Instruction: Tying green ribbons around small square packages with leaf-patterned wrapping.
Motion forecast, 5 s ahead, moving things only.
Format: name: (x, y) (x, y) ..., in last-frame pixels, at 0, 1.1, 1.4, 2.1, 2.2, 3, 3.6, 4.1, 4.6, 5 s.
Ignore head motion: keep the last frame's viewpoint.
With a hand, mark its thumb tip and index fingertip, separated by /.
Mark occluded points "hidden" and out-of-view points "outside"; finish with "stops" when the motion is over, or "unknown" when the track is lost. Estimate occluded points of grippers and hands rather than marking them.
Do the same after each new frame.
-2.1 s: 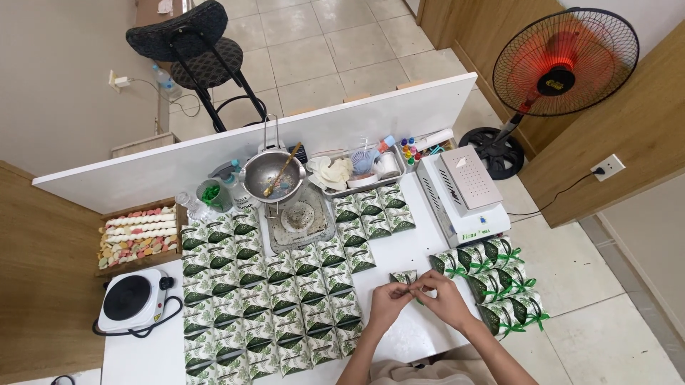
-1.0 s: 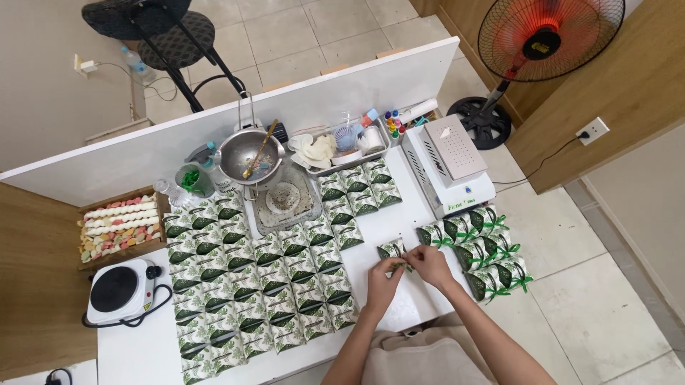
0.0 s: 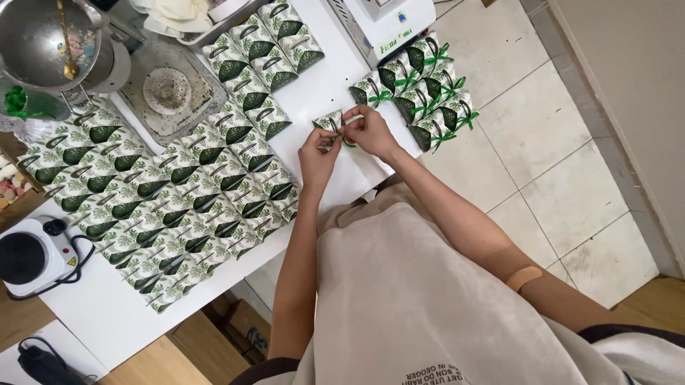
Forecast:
small leaf-patterned package: (331, 126) (334, 128) (329, 127) (329, 140) (328, 142) (328, 138) (330, 131) stops
green ribbon: (337, 134) (331, 142) (326, 141) (324, 147) (324, 148) (324, 144) (324, 142) (323, 142) (323, 148) (325, 148)
left hand: (340, 139)/(335, 137) (329, 145)/(326, 136) (324, 142)/(322, 134) (320, 144)/(317, 138) (320, 144)/(316, 139) (323, 147)/(317, 145) stops
right hand: (343, 130)/(346, 121) (340, 150)/(338, 130) (334, 147)/(325, 121) (329, 135)/(324, 131) (328, 139)/(324, 134) (328, 135)/(320, 128) (329, 165)/(334, 161) (325, 159)/(329, 165) (334, 178)/(338, 179) (340, 178)/(341, 179)

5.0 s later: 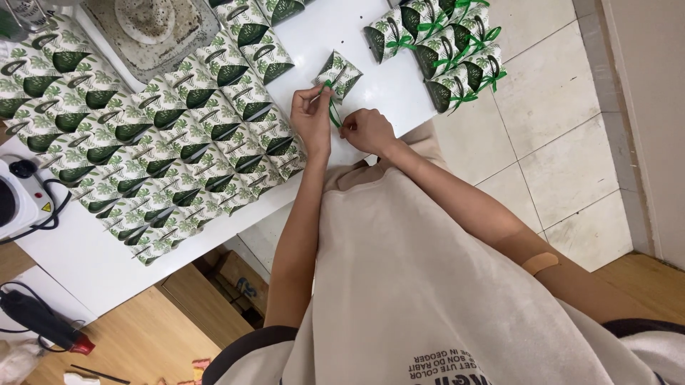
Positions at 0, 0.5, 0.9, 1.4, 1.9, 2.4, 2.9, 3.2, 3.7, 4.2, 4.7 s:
small leaf-patterned package: (338, 75) (340, 75) (340, 74) (342, 69) (342, 70) (340, 70) (343, 71) (341, 75) (339, 75) (324, 89) (316, 88)
green ribbon: (330, 96) (335, 95) (334, 89) (335, 85) (342, 93) (339, 91) (342, 86) (342, 89) (345, 88) (337, 98) (330, 95)
left hand: (325, 90)/(321, 93) (331, 92)/(326, 92) (335, 93)/(329, 92) (336, 97)/(320, 89) (336, 88)/(332, 76) (335, 87)/(334, 83) (329, 80)/(326, 80) (324, 84)/(322, 83) (319, 84)/(318, 85) (320, 112)/(305, 96) (315, 116)/(306, 71)
right hand: (344, 132)/(345, 134) (350, 131)/(357, 121) (346, 95)/(346, 89) (341, 96)/(341, 89) (345, 93)/(345, 92) (346, 91)/(345, 87) (353, 86)/(354, 83) (358, 85)/(360, 85) (364, 81)/(366, 82) (355, 83)/(352, 75) (354, 99)/(341, 79)

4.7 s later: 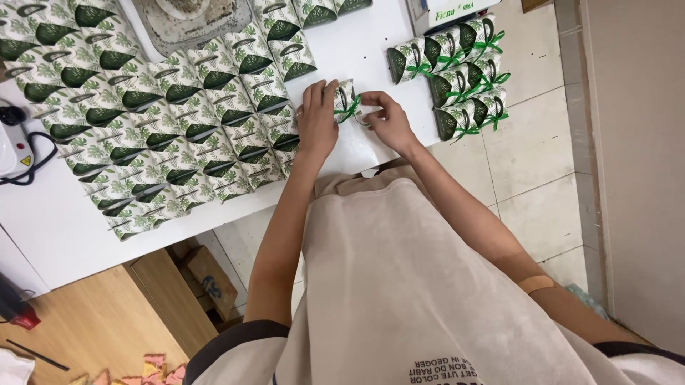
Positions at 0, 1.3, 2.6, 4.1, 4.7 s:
small leaf-patterned package: (339, 99) outside outside outside (342, 52)
green ribbon: (350, 109) outside outside outside (384, 37)
left hand: (333, 125)/(333, 82) outside outside outside (352, 64)/(328, 32)
right hand: (371, 117)/(363, 96) outside outside outside (473, 31)/(477, 5)

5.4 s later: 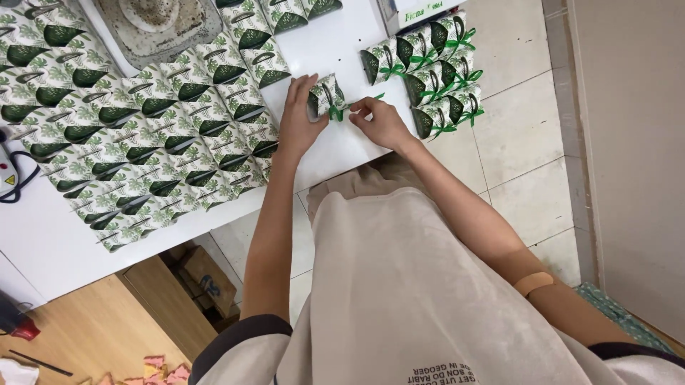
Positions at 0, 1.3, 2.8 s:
left hand: (327, 118)/(317, 79) (341, 121)/(337, 118) (327, 117)/(324, 117)
right hand: (352, 117)/(354, 109) (343, 111)/(345, 106) (352, 91)/(353, 94)

